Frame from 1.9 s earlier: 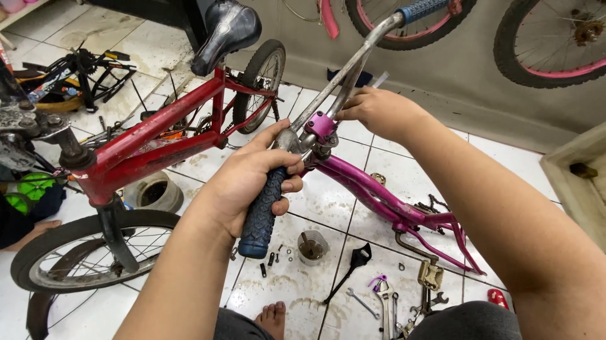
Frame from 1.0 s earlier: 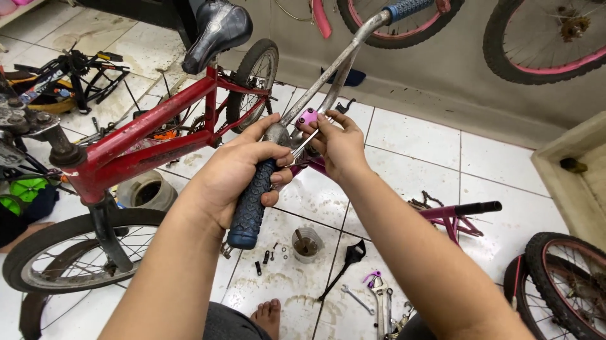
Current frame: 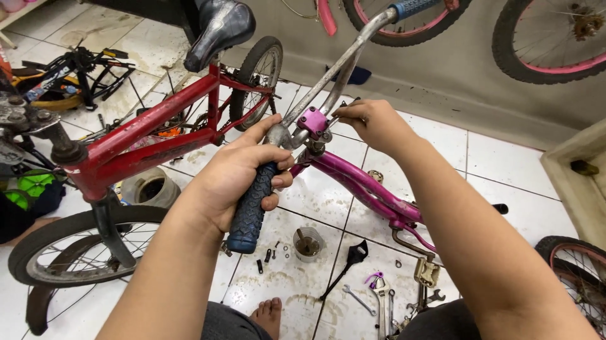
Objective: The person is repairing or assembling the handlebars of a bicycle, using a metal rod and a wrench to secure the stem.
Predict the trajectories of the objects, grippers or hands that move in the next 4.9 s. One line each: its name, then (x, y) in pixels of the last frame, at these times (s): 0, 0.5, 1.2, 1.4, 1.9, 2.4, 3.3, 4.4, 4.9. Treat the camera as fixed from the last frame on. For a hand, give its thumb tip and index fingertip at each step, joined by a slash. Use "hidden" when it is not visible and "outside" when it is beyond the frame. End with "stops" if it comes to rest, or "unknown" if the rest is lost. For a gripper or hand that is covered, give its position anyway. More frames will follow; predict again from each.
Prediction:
long metal hex key: (348, 111) (367, 83) (332, 161) (310, 153) (322, 153) (353, 124) (370, 105) (335, 162) (310, 157)
left hand: (282, 149)/(277, 114) (283, 150)/(278, 115) (286, 151)/(279, 116) (284, 151)/(277, 115) (287, 151)/(278, 116) (296, 159)/(280, 118) (291, 150)/(283, 117) (288, 151)/(289, 110) (290, 154)/(291, 110)
right hand: (345, 119)/(335, 113) (344, 111)/(332, 113) (326, 123)/(333, 122) (325, 113)/(330, 117) (320, 100)/(328, 91) (346, 124)/(347, 119) (344, 116)/(335, 112) (329, 126)/(329, 134) (326, 117)/(319, 123)

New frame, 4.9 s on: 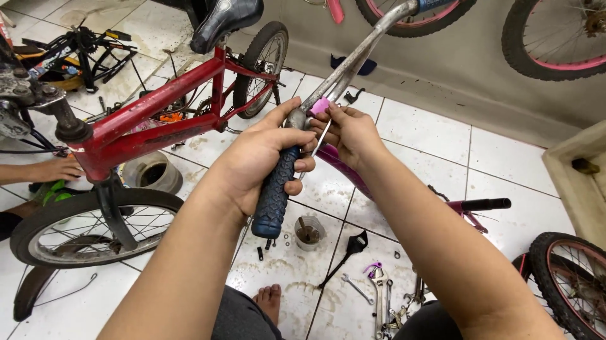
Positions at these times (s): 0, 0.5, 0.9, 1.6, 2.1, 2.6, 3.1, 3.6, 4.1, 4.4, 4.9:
long metal hex key: (317, 145) (359, 100) (359, 99) (364, 79) (367, 76) (327, 136) (313, 123) (338, 104) (363, 110) (359, 107) (343, 107)
right hand: (335, 105)/(327, 111) (350, 92)/(346, 93) (339, 98)/(329, 93) (347, 91)/(332, 89) (352, 87)/(336, 85) (329, 98)/(322, 110) (326, 93)/(316, 98) (332, 89)/(325, 97) (332, 104)/(323, 98) (332, 103)/(321, 96) (332, 105)/(323, 101)

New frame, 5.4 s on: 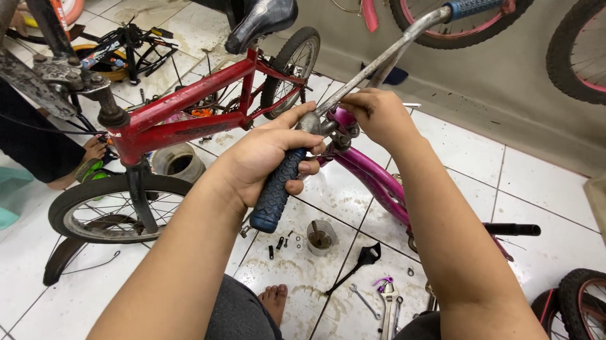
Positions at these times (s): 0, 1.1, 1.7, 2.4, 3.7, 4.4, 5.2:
long metal hex key: (383, 105) (361, 104) (377, 105) (355, 112) (372, 112) (373, 110) (387, 104)
left hand: (312, 139)/(319, 101) (314, 134)/(307, 104) (316, 136)/(311, 107) (315, 136)/(310, 106) (318, 135)/(309, 111) (312, 140)/(307, 110) (328, 151)/(316, 113)
right hand: (352, 109)/(344, 100) (345, 101)/(347, 97) (349, 111)/(342, 103) (337, 119)/(339, 115) (355, 111)/(354, 103) (353, 107)/(350, 99) (353, 113)/(346, 107)

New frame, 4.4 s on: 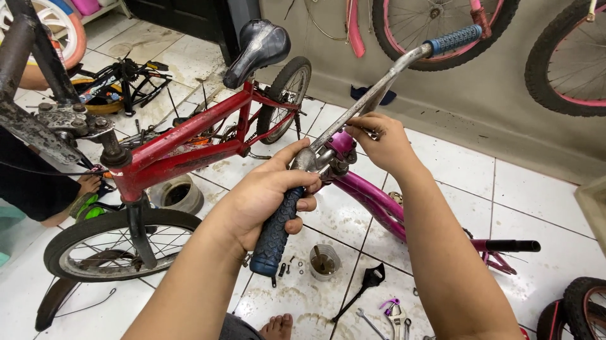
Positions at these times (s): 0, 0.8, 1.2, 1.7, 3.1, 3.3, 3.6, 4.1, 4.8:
silver handlebar with blue grips: (336, 127) (344, 131) (349, 132) (343, 131) (337, 122) (340, 123) stops
long metal hex key: (369, 133) (383, 127) (381, 129) (377, 124) (336, 147) (365, 129) (374, 128) (390, 115) (366, 136)
left hand: (314, 171)/(306, 140) (331, 181)/(316, 142) (338, 179)/(323, 142) (325, 172)/(313, 139) (318, 152)/(312, 129) (318, 156)/(315, 132) (319, 156)/(318, 129) stops
right hand: (350, 132)/(347, 124) (350, 137)/(343, 131) (350, 137)/(338, 126) (354, 138)/(339, 132) (335, 127)/(328, 133) (360, 124)/(356, 130) (365, 126)/(357, 121) (359, 123)/(351, 117) (353, 133)/(353, 127)

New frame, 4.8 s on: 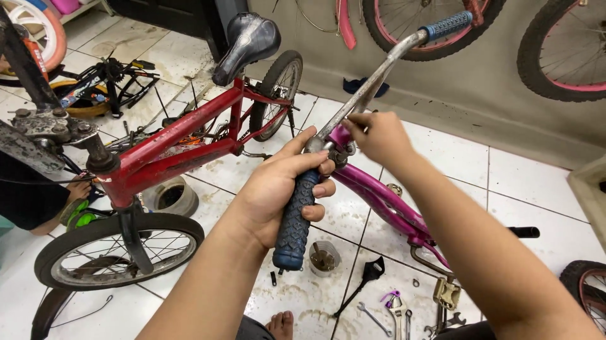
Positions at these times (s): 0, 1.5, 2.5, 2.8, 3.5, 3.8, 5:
silver handlebar with blue grips: (339, 116) (350, 110) (360, 108) (353, 112) stops
long metal hex key: (362, 129) (372, 118) (387, 113) (360, 126) (344, 163) (368, 122) (386, 106)
right hand: (349, 126)/(349, 121) (368, 115)/(367, 112) (359, 123)/(347, 115) (349, 125)/(349, 123) (344, 123)/(345, 117) (355, 116)/(350, 111) (351, 119)/(345, 116)

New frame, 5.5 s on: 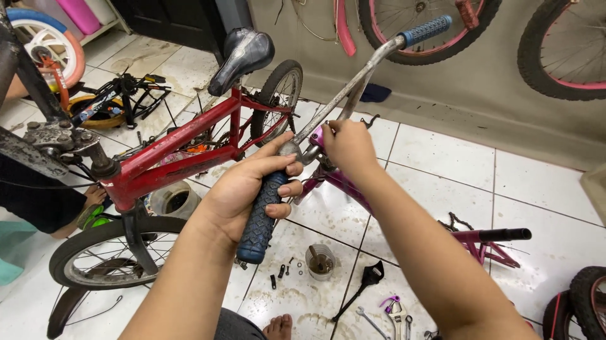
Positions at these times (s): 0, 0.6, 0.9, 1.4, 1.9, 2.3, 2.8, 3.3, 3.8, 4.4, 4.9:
long metal hex key: (333, 134) (335, 165) (343, 126) (354, 124) (368, 117) (371, 111) (367, 107) (364, 117) (370, 122) (367, 117) (338, 129)
right hand: (327, 128)/(327, 130) (325, 126)/(325, 126) (327, 120)/(325, 122) (334, 121)/(330, 117) (335, 123)/(328, 121) (336, 120)/(333, 122) (337, 123)/(330, 125) (341, 124)/(333, 125) (335, 124)/(332, 125) (333, 128)/(328, 123) (327, 127)/(327, 129)

